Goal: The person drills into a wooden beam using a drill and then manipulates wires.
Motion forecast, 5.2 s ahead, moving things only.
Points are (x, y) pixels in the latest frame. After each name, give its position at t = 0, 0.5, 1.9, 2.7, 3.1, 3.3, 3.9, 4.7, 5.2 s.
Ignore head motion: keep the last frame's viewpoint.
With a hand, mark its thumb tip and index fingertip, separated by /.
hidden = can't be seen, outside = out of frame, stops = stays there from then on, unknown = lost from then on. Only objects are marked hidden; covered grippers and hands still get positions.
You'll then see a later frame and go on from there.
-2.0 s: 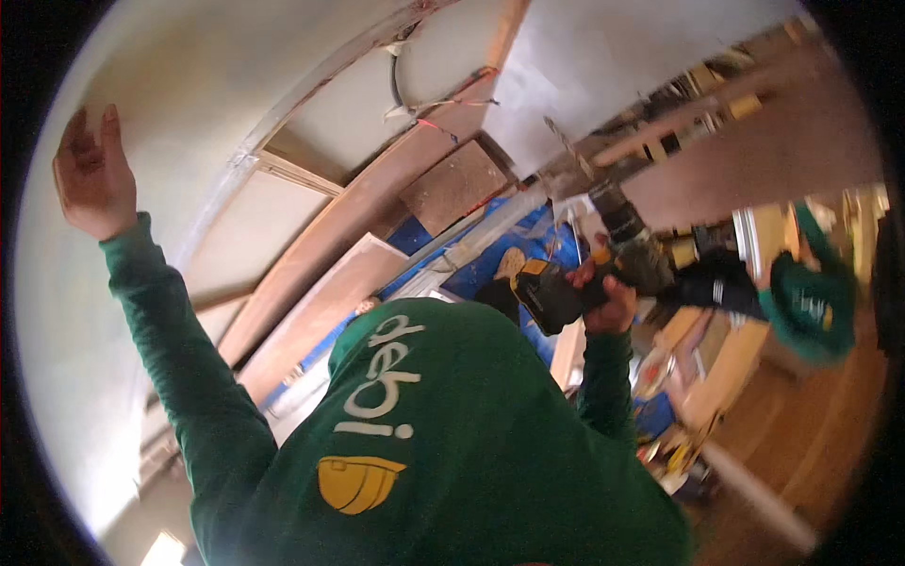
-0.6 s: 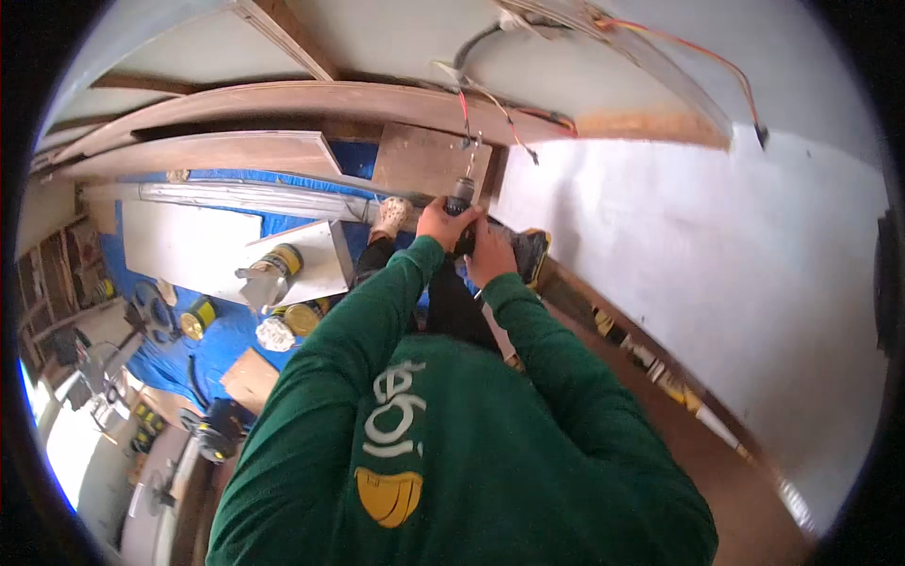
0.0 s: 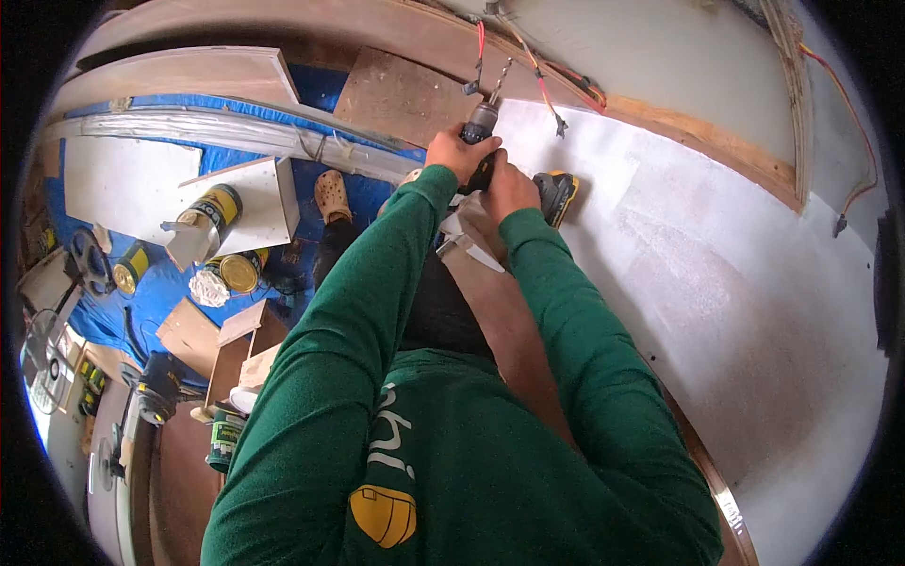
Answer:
black and yellow cordless drill: (478, 136) (478, 137) (473, 154) stops
left hand: (498, 143)/(472, 139) (500, 145)/(474, 140) (471, 163)/(442, 170) (470, 162)/(447, 152) (468, 163)/(445, 154) (469, 162)/(448, 154) (473, 164)/(447, 160) stops
right hand: (491, 188)/(500, 162) (493, 185)/(501, 165) (492, 170)/(500, 165) stops

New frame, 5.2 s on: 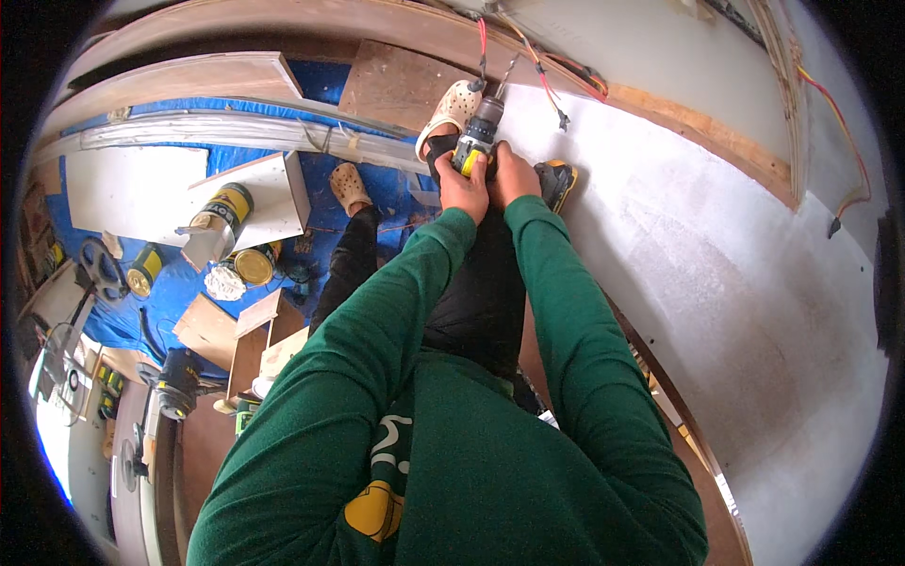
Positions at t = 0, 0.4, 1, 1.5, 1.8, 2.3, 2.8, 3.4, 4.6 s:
black and yellow cordless drill: (475, 143) (476, 144) (474, 144) (474, 143) (474, 143) (472, 142) (474, 141) (482, 138) (491, 119)
left hand: (480, 156)/(449, 153) (481, 156)/(450, 153) (488, 160)/(452, 153) (492, 159)/(455, 152) (487, 150)/(453, 153) (488, 148)/(453, 153) (489, 148)/(454, 151) (495, 146)/(460, 151) (498, 130)/(466, 130)
right hand: (499, 159)/(499, 155) (499, 161)/(500, 156) (499, 158)/(499, 154) (497, 157)/(501, 155) (498, 156)/(498, 156) (497, 156)/(497, 156) (496, 156)/(497, 155) (503, 159)/(508, 153) (512, 141)/(512, 138)

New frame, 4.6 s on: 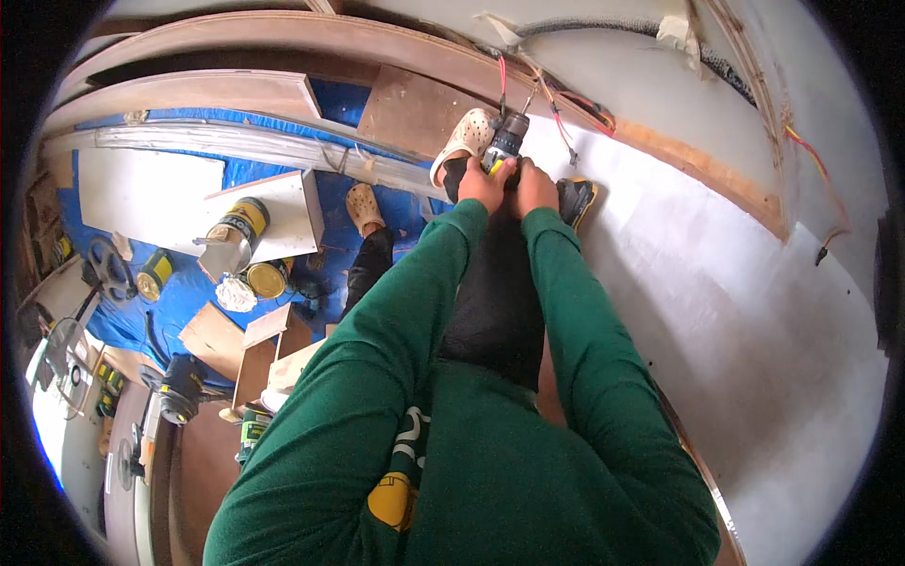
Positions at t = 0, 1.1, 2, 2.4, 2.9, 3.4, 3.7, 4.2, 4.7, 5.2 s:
black and yellow cordless drill: (503, 150) (499, 154) (515, 150) (517, 136) (525, 116) (539, 118) (547, 100) (510, 143) (511, 177) (483, 214)
left hand: (511, 161)/(480, 159) (506, 167)/(479, 163) (526, 156)/(496, 173) (533, 148)/(496, 159) (533, 121)/(498, 137) (540, 92)/(510, 93) (544, 76)/(516, 65) (523, 158)/(480, 160) (524, 195)/(480, 188) (494, 232)/(455, 234)
right hand: (522, 172)/(522, 168) (521, 177)/(522, 176) (541, 181)/(545, 171) (525, 181)/(537, 163) (528, 168)/(541, 151) (527, 148)/(539, 150) (522, 131)/(532, 131) (498, 191)/(517, 160) (523, 218)/(535, 190) (492, 259)/(503, 226)

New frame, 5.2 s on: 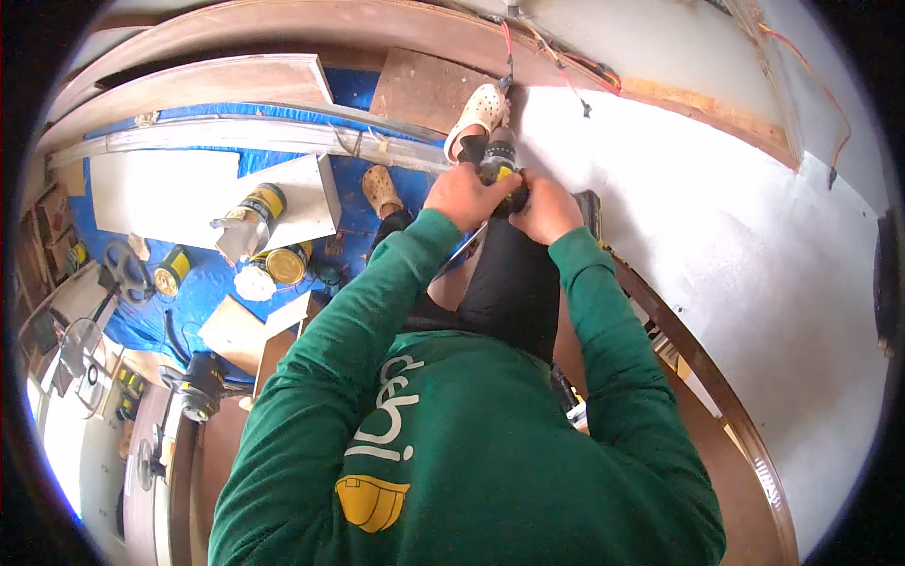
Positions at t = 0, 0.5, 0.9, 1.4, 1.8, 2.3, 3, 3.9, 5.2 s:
black and yellow cordless drill: (501, 170) (479, 125) (503, 183) (474, 145) (470, 140) (464, 141) (453, 136) (451, 138) (462, 140)
red wire with black connector: (508, 48) (508, 48) (502, 35) (449, 3) (482, 13) (478, 45) stops
left hand: (513, 184)/(474, 191) (470, 119)/(461, 129) (501, 41)/(499, 51) (429, 3)/(414, 5) (464, 29)/(459, 22) (422, 90)/(431, 95) (460, 61)/(451, 68) (433, 58)/(440, 73) (476, 123)/(460, 112)
right hand: (513, 215)/(521, 183) (499, 158)/(504, 131) (514, 197)/(526, 168) (493, 170)/(502, 133) (492, 158)/(496, 133) (486, 159)/(489, 136) (480, 147)/(480, 125) (478, 149)/(478, 126) (476, 159)/(484, 136)

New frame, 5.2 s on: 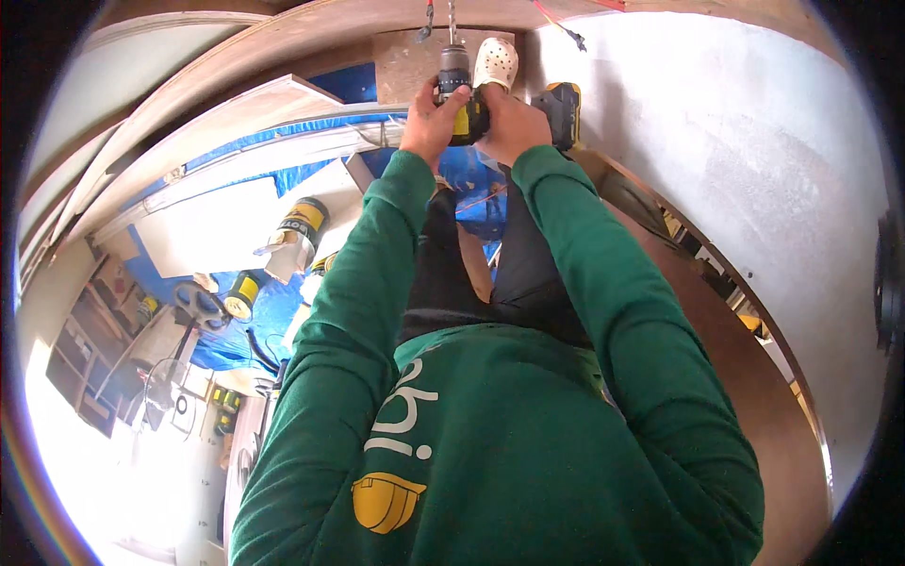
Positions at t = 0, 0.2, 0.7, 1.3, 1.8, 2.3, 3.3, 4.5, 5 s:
black and yellow cordless drill: (462, 110) (448, 107) (444, 107) (445, 96) (444, 94) (444, 92) (448, 89) (450, 81) (444, 79)
left hand: (468, 89)/(453, 81) (449, 85)/(438, 77) (443, 84)/(434, 75) (475, 89)/(434, 93) (470, 90)/(438, 95) (472, 88)/(439, 94) (471, 84)/(441, 89) (474, 76)/(448, 83) (471, 75)/(444, 82)
right hand: (486, 126)/(486, 99) (472, 117)/(473, 95) (463, 118)/(465, 90) (472, 115)/(475, 93) (476, 111)/(479, 94) (475, 111)/(480, 102) (477, 104)/(479, 96) stops

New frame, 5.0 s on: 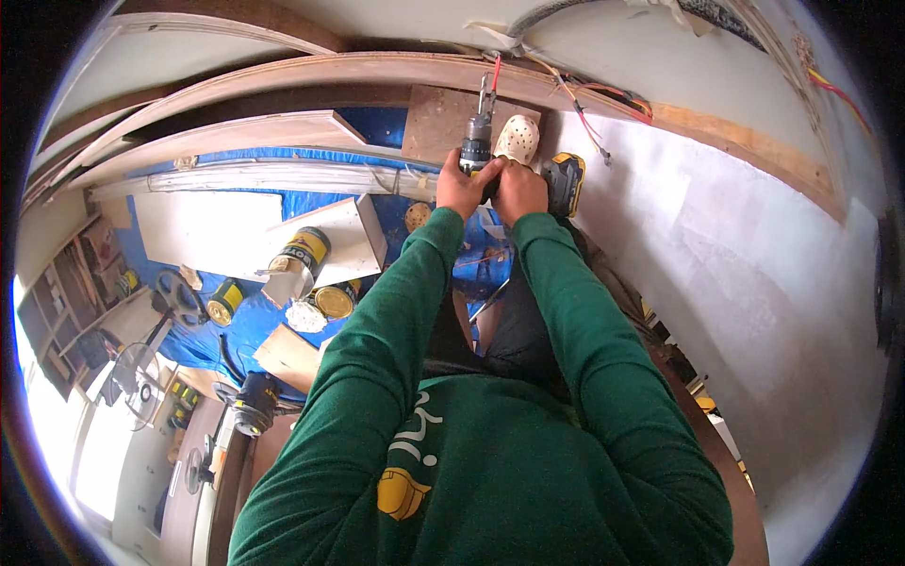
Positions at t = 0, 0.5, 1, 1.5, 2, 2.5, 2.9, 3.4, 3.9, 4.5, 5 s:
black and yellow cordless drill: (477, 156) (479, 155) (476, 155) (478, 154) (477, 152) (476, 146) (485, 145) (481, 141) (479, 143) (480, 125) (481, 117)
left hand: (503, 162)/(476, 158) (506, 161)/(478, 157) (501, 162)/(470, 161) (500, 161)/(469, 156) (501, 160)/(471, 156) (499, 155)/(470, 154) (508, 151)/(480, 149) (505, 148)/(479, 154) (501, 148)/(476, 153) (499, 127)/(476, 146) (501, 117)/(478, 148)
right hand: (503, 180)/(503, 172) (503, 181)/(505, 171) (494, 181)/(500, 174) (496, 183)/(501, 173) (496, 183)/(502, 174) (497, 175)/(501, 167) (502, 174)/(508, 162) (504, 171)/(509, 160) (505, 174)/(509, 164) (504, 168)/(512, 155) (503, 157)/(513, 150)

